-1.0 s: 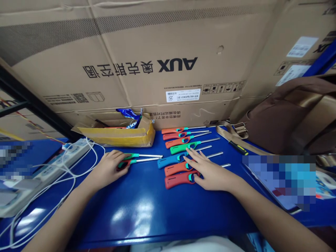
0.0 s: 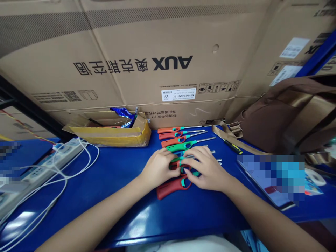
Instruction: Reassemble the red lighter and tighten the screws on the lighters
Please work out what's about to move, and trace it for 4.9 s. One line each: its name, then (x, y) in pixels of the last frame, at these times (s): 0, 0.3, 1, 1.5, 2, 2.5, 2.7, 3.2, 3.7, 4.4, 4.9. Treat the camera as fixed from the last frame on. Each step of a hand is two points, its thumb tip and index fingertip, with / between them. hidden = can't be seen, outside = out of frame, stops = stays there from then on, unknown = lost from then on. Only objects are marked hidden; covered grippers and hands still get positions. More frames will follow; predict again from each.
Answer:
dark red utility lighter: (181, 183) (181, 183) (184, 193) (185, 200) (188, 204) (189, 202) (188, 201) (182, 201) (172, 205) stops
orange utility lighter: (179, 165) (183, 166) (181, 170) (184, 173) stops
black and yellow screwdriver: (232, 146) (232, 146) (232, 146) (229, 144) (227, 143) (203, 137) (189, 143) (199, 138) (173, 188) (162, 195) (146, 195)
left hand: (180, 170)/(178, 163) (188, 167)/(189, 156) (174, 185)/(180, 162) (182, 211)/(187, 167) (178, 208)/(178, 160) (175, 223)/(186, 168) (174, 217)/(185, 167) (169, 220)/(181, 176) (164, 216)/(170, 198) (166, 212)/(165, 205) (168, 214)/(170, 204)
right hand: (187, 170)/(181, 165) (187, 167)/(186, 164) (186, 173)/(187, 175) (210, 143)/(210, 141) (229, 147)/(231, 143) (203, 138)/(201, 138) (194, 148)/(190, 142) (200, 140)/(199, 135) (166, 189)/(170, 178) (156, 196)/(155, 190) (153, 198)/(135, 178)

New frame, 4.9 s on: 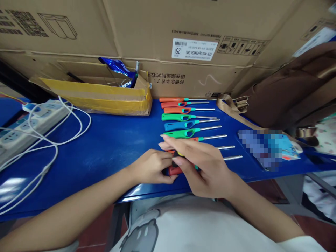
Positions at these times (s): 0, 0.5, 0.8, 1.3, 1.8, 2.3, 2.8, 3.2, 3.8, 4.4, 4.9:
black and yellow screwdriver: (180, 153) (184, 154) (184, 153) (189, 152) (183, 157) (183, 164) (184, 163) (184, 160) stops
left hand: (177, 175)/(178, 167) (175, 175)/(176, 168) (176, 174)/(174, 169) (177, 173)/(176, 168) (177, 173)/(175, 169) (176, 173)/(177, 172) (176, 176)/(182, 172) (176, 175)/(181, 173) (177, 177)/(182, 169) (175, 175)/(180, 169) (175, 174)/(179, 168)
right hand: (178, 159)/(159, 138) (180, 158)/(179, 149) (187, 149)/(172, 148) (193, 146)/(182, 147) (191, 154)/(181, 154) (191, 150)/(173, 168) (196, 160)/(183, 155) (193, 153)/(183, 158) (195, 145)/(182, 153) (193, 151)/(182, 160) (193, 147)/(179, 163)

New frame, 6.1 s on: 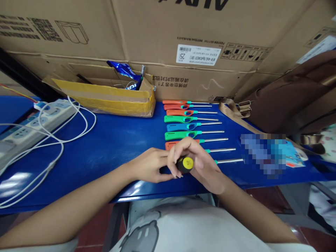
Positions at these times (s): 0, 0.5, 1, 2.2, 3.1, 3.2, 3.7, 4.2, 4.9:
black and yellow screwdriver: (185, 165) (186, 163) (186, 160) (186, 157) (192, 152) (202, 146) (194, 168) stops
left hand: (176, 177)/(180, 171) (176, 177)/(180, 172) (176, 176)/(180, 173) (176, 177)/(181, 172) (176, 177)/(180, 170) (176, 178)/(177, 170) (177, 173)/(176, 170) (178, 168)/(176, 167) (143, 121)/(140, 124)
right hand: (194, 161)/(180, 163) (191, 153)/(180, 167) (196, 156)/(183, 154) (195, 151)/(182, 152) (204, 138)/(186, 152) (214, 134)/(193, 149) (187, 172)/(187, 168) (187, 172)/(187, 165) (191, 173)/(185, 168)

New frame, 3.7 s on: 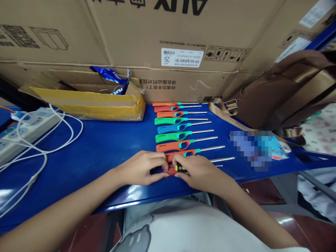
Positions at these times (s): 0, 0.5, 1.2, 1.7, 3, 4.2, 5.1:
black and yellow screwdriver: (185, 169) (185, 168) (184, 170) (185, 168) (160, 139) (157, 139) (157, 143)
left hand: (168, 176)/(167, 173) (168, 170)/(167, 169) (132, 126)/(130, 128) (131, 126)/(129, 125) (160, 165)/(165, 157) (160, 164)/(164, 158) (162, 163)/(164, 162)
right hand: (178, 173)/(177, 169) (178, 173)/(178, 167) (182, 174)/(176, 170) (178, 174)/(169, 166) (152, 141)/(152, 133) (163, 128)/(152, 138) (162, 133)/(153, 154)

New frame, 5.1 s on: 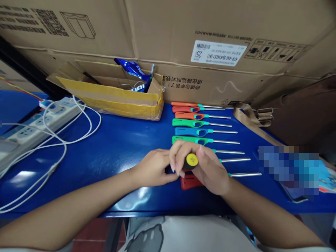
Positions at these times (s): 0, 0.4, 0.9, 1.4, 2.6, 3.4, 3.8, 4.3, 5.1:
black and yellow screwdriver: (190, 162) (188, 163) (194, 158) (192, 157) (189, 153) (192, 157) (192, 156) (193, 153) (196, 155)
right hand: (198, 150)/(182, 174) (196, 147)/(181, 177) (205, 149)/(191, 157) (199, 144)/(185, 160) (200, 144)/(181, 154) (203, 154)/(190, 153) (200, 152)/(186, 160) (203, 148)/(186, 150) (204, 146)/(185, 162)

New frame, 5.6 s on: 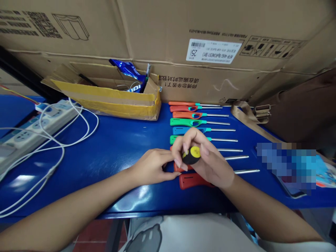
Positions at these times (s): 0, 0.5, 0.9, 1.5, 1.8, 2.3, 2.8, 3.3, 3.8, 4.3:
black and yellow screwdriver: (192, 155) (193, 156) (191, 153) (190, 151) (189, 152) (200, 161) stops
left hand: (178, 173)/(181, 170) (177, 173)/(182, 170) (178, 173)/(184, 169) (177, 173)/(180, 170) (178, 173)/(179, 168) (178, 172)/(178, 168) (180, 166)/(180, 165) (182, 163)/(175, 163) (179, 166)/(177, 165) (179, 145)/(173, 149)
right hand: (201, 145)/(186, 153) (203, 139)/(181, 163) (201, 143)/(183, 152) (202, 138)/(182, 154) (198, 139)/(177, 154) (193, 169)/(200, 169) (192, 170)/(193, 167) (195, 170)/(197, 170) stops

